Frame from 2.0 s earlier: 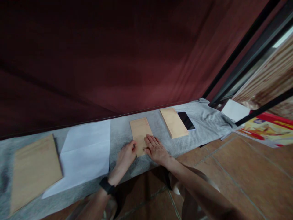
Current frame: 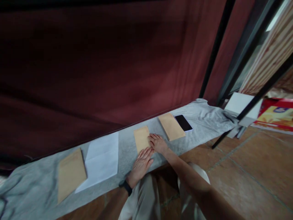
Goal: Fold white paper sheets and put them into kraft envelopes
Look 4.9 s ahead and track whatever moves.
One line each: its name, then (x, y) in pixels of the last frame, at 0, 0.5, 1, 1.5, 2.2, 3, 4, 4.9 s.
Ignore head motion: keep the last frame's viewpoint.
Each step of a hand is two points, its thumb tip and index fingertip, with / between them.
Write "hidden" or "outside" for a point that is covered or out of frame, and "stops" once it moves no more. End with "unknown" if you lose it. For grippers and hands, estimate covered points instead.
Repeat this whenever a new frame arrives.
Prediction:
kraft envelope: (143, 141) (143, 141) (142, 141) (142, 141) (142, 140) (143, 141) (138, 137) (135, 143)
left hand: (153, 161)/(154, 151) (155, 162)/(157, 153) (155, 163)/(157, 153) (155, 163)/(157, 154) (155, 163)/(156, 153) (154, 163)/(155, 154) (142, 153)/(144, 151) (142, 163)/(144, 157)
right hand: (151, 142)/(148, 138) (151, 142)/(148, 138) (151, 142)/(148, 138) (151, 143)/(149, 138) (147, 137)/(147, 132) (155, 158)/(152, 151) unknown

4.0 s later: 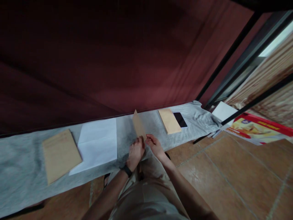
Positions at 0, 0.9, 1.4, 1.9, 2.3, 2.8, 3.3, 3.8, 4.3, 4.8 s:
kraft envelope: (139, 127) (136, 132) stops
left hand: (143, 142)/(143, 140) (143, 151)/(144, 146) (140, 155)/(140, 144) (134, 131)/(132, 125) (137, 141)/(137, 133) (141, 158)/(141, 146) (140, 157)/(141, 145) (139, 154)/(140, 143) (136, 133)/(134, 126) (139, 153)/(139, 143)

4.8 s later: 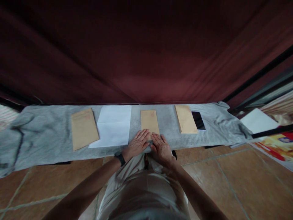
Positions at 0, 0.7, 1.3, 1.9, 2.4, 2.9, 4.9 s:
kraft envelope: (150, 123) (149, 125) (149, 125) (149, 125) (149, 125) (151, 121) (188, 118)
left hand: (148, 144)/(150, 134) (146, 155)/(148, 140) (145, 154)/(147, 140) (143, 137)/(145, 135) (145, 135)/(145, 135) (151, 132)/(149, 135) (185, 130)/(183, 127)
right hand: (152, 146)/(151, 136) (156, 147)/(154, 137) (154, 147)/(152, 138) (152, 148)/(150, 138) (151, 147)/(150, 138) (155, 137)/(153, 130) (198, 127)/(197, 127)

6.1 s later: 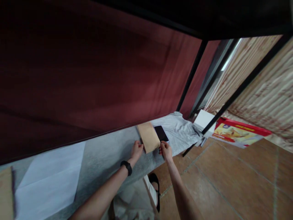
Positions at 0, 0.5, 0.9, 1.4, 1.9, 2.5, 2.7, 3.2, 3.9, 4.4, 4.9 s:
white paper sheet: (50, 180) (50, 180) (50, 180) (50, 180) (50, 180) (50, 180) (50, 180) (50, 183) (59, 182) (71, 188) (106, 174)
right hand: (161, 143)/(160, 141) (152, 134)/(153, 135) (152, 134)/(153, 135) (157, 148)/(154, 142) (155, 155)/(152, 148) (156, 157)/(152, 148) (157, 157)/(152, 148) (141, 162)/(138, 153) (125, 174)/(120, 166) (124, 172)/(121, 166) (124, 160)/(124, 157)

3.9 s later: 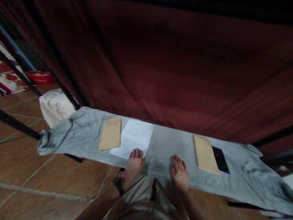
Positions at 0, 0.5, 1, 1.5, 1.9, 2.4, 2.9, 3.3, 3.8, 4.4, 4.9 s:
white paper sheet: (135, 139) (142, 148) (162, 156) (169, 153) (169, 153) (168, 153) (166, 153) (168, 152) (169, 155) (168, 158) (170, 149)
left hand: (143, 158)/(142, 152) (153, 160)/(155, 158) (179, 182)/(176, 174) (158, 160)/(159, 154) (165, 157)/(166, 148) (172, 153)/(172, 144) (161, 143)/(159, 136) (160, 178)/(165, 166) (157, 171)/(160, 171) (152, 162)/(157, 162) (157, 151)/(154, 154)
right hand: (174, 167)/(172, 158) (175, 166)/(172, 158) (177, 156)/(175, 153) (185, 158)/(182, 152) (170, 158)/(170, 151) (178, 161)/(180, 153) (178, 160)/(180, 153) (178, 160)/(180, 153) (190, 179)/(182, 167) (184, 176)/(178, 170) (185, 160)/(183, 165)

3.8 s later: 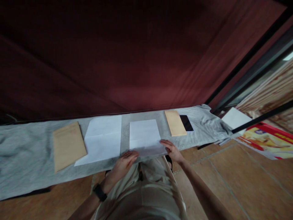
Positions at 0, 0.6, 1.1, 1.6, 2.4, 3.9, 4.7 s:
white paper sheet: (146, 138) (145, 141) (145, 133) stops
left hand: (136, 159)/(140, 157) (130, 153)/(135, 150) (132, 140)/(130, 145) (131, 133)/(131, 138) (132, 133)/(130, 135) (141, 131)/(141, 124) (144, 132)/(141, 125)
right hand: (167, 149)/(159, 143) (161, 150)/(156, 148) (159, 137)/(159, 141) (158, 132)/(158, 135) (155, 130)/(156, 127) (146, 130)/(147, 124) (150, 130)/(152, 124)

